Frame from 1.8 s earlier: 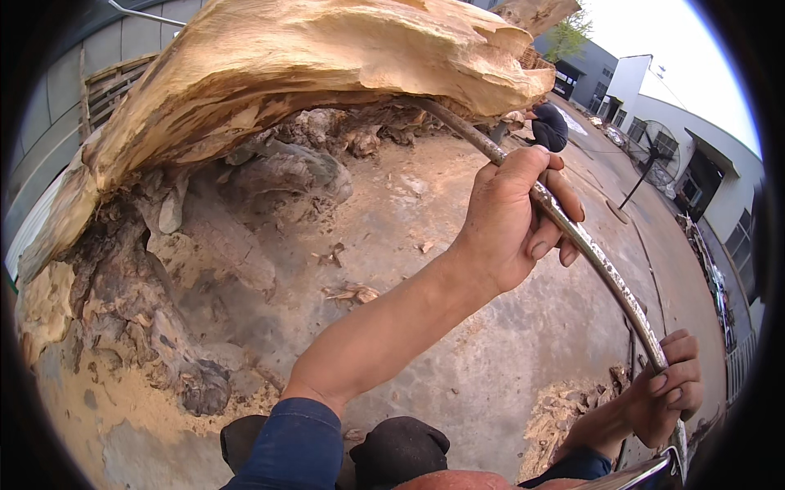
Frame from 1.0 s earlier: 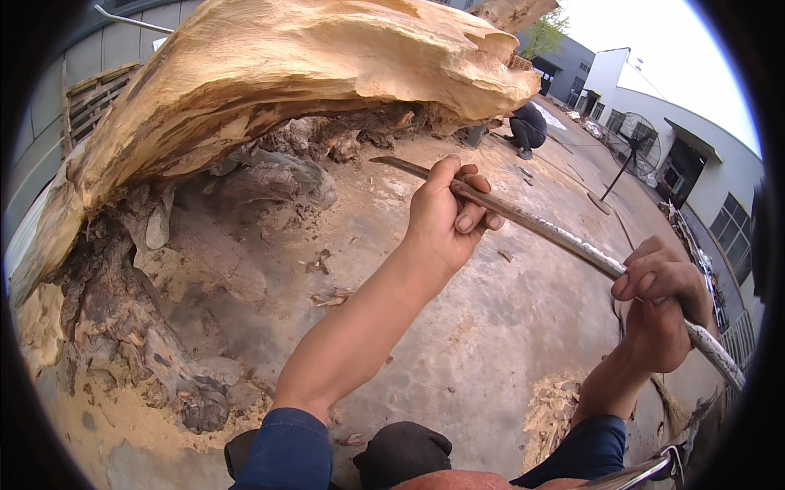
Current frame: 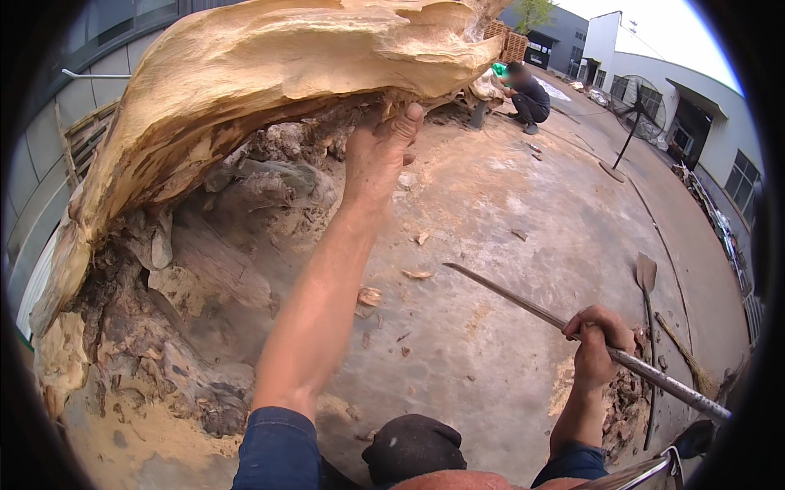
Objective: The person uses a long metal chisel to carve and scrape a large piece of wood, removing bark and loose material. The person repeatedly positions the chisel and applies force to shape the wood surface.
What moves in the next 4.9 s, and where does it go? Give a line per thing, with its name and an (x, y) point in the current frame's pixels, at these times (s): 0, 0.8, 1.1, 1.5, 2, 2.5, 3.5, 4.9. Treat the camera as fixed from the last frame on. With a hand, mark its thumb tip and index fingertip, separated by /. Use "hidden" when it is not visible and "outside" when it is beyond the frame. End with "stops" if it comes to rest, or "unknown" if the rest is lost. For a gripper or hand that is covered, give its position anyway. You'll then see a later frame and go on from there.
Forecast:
long metal chisel: (577, 333) (524, 284) (526, 281) (464, 275) (389, 309) (383, 313) (366, 313) (216, 462)
left hand: (422, 112)/(411, 124) (368, 194)/(359, 171) (393, 136)/(381, 102) (414, 280)/(410, 271) (414, 284)/(420, 296) (349, 240)/(356, 235) (247, 403)/(219, 367) (127, 413)/(113, 397)
right hand: (587, 317)/(579, 321) (510, 329)/(504, 326) (504, 339)/(497, 337) (473, 340)/(466, 341) (439, 376)/(440, 374) (443, 390)/(448, 386) (364, 350)/(358, 349) (224, 447)/(217, 445)

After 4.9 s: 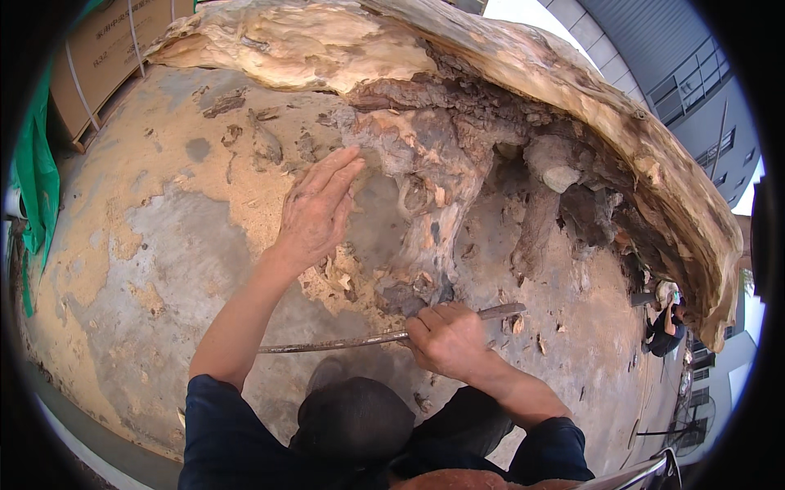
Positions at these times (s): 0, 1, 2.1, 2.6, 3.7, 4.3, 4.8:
long metal chisel: (386, 338) (287, 218) (309, 186) (316, 202) (331, 200) (327, 177) (336, 171)
left hand: (347, 193)/(360, 165) (241, 280)/(237, 272) (265, 242)/(269, 256) (287, 276)/(290, 293) (264, 249)/(266, 255) (277, 218)/(277, 237) (295, 200)/(290, 223)
right hand: (422, 339)/(427, 335) (340, 187)/(321, 167) (425, 191)/(433, 161) (426, 202)/(423, 178) (495, 86)/(466, 83) (412, 104)/(406, 115) (370, 123)/(380, 153)

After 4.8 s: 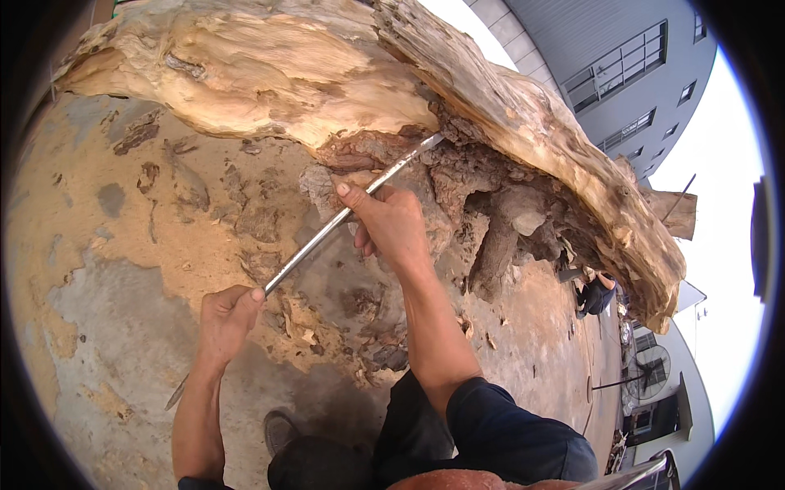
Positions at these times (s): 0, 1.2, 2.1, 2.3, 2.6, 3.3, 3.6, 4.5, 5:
long metal chisel: (307, 249) (300, 269) (258, 304) (215, 334) (221, 334) (244, 307) (272, 282) (271, 305) (275, 334)
left hand: (260, 289)/(259, 314) (253, 353)/(248, 354) (198, 412)/(188, 403) (180, 437)/(174, 429) (177, 441)/(177, 444) (193, 407)/(193, 410) (219, 368)/(220, 379) (227, 391)/(227, 396) (223, 421)/(214, 418)
right hand: (345, 188)/(356, 220) (275, 271)/(272, 293) (281, 238)/(265, 266) (240, 263)/(230, 290) (252, 260)/(235, 291) (269, 252)/(253, 279) (292, 233)/(272, 262) (288, 259)/(273, 284) (309, 275)/(288, 302)

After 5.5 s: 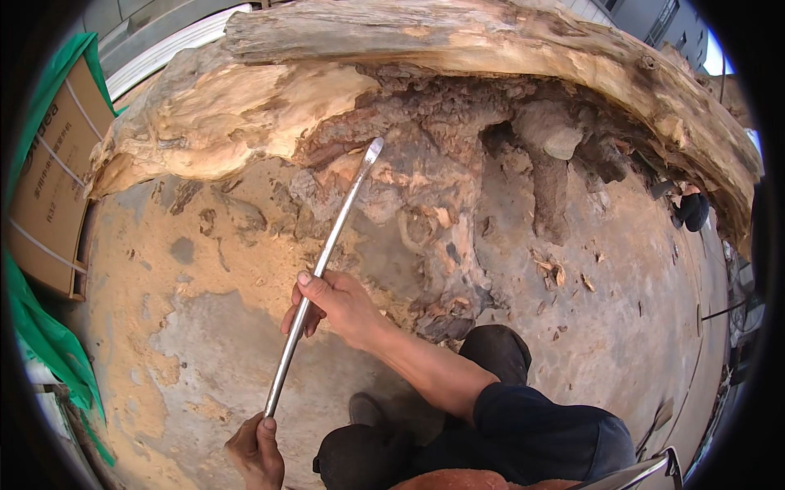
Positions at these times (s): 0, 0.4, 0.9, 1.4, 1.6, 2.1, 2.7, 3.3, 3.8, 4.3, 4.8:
long metal chisel: (300, 316) (322, 298) (320, 308) (334, 289) (343, 281) (336, 283) (351, 281) (343, 276) (332, 276) (342, 273) (326, 279)
left hand: (267, 422)/(265, 416) (301, 393)/(308, 398) (290, 401)/(289, 401) (309, 380)/(313, 384) (319, 372)/(325, 377) (308, 376)/(308, 377) (327, 364)/(333, 369) (313, 372)/(312, 368) (298, 355)/(293, 348) (307, 351)/(303, 345) (276, 379)/(278, 375)
right hand: (304, 273)/(298, 303) (312, 270)/(315, 295) (322, 266)/(317, 293) (329, 261)/(328, 283) (336, 255)/(335, 277) (337, 247)/(334, 271) (344, 251)/(343, 273) (352, 226)/(342, 253) (327, 238)/(324, 265) (333, 248)/(331, 274) (331, 233)/(325, 266)

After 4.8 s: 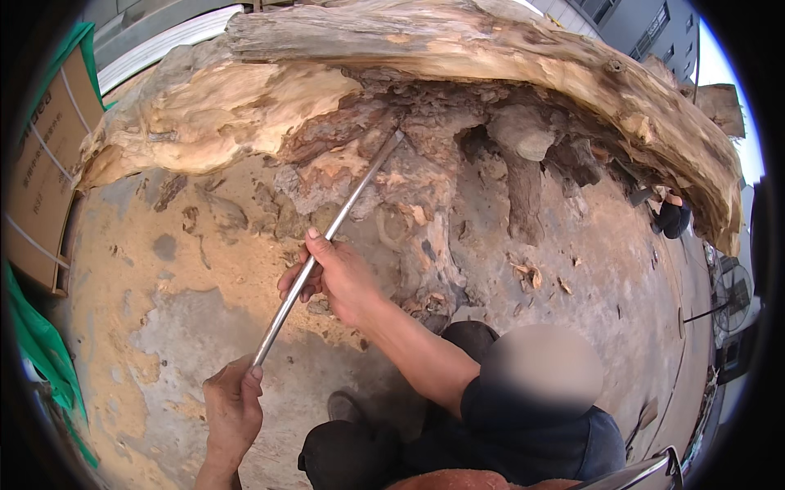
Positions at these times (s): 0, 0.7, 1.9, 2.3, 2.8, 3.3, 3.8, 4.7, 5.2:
long metal chisel: (307, 269) (316, 286) (309, 291) (316, 296) (326, 302) (321, 309) (310, 281) (330, 277) (343, 281)
left hand: (257, 369)/(258, 365) (268, 367)/(268, 359) (232, 391)/(232, 380) (254, 391)/(258, 384) (279, 389)/(280, 377) (269, 431)/(272, 405) (248, 378)/(250, 363) (290, 362)/(288, 343) (314, 356)/(312, 338)
right hand: (313, 225)/(306, 257) (315, 254)/(310, 278) (315, 264)/(302, 283) (321, 265)/(313, 284) (327, 277)/(322, 297) (341, 249)/(328, 273) (317, 262)/(306, 284) (333, 251)/(324, 270) (320, 277)/(318, 297)

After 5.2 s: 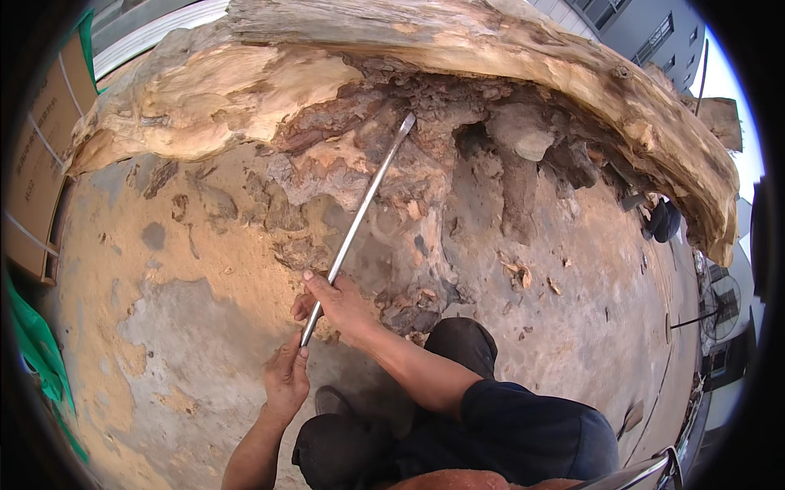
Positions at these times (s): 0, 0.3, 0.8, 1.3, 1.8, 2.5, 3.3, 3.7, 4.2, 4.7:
long metal chisel: (332, 274) (331, 258) (332, 277) (337, 247) (333, 268) (325, 247) (344, 262) (332, 260) (329, 271) (325, 278)
left hand: (301, 350)/(299, 332) (294, 322)/(294, 305) (303, 362)/(300, 341) (293, 309)/(292, 288) (311, 358)/(308, 342) (279, 315)/(275, 300) (321, 337)/(317, 329) (310, 335)/(307, 325) (308, 348)/(306, 341) (304, 359)/(301, 352)
right hand: (309, 270)/(307, 290) (309, 258)/(306, 276) (308, 273)/(313, 304) (317, 242)/(314, 267) (309, 278)/(313, 305) (302, 244)/(296, 268) (320, 261)/(324, 281) (311, 254)/(315, 274) (307, 269)/(312, 290) (301, 282)/(306, 300)

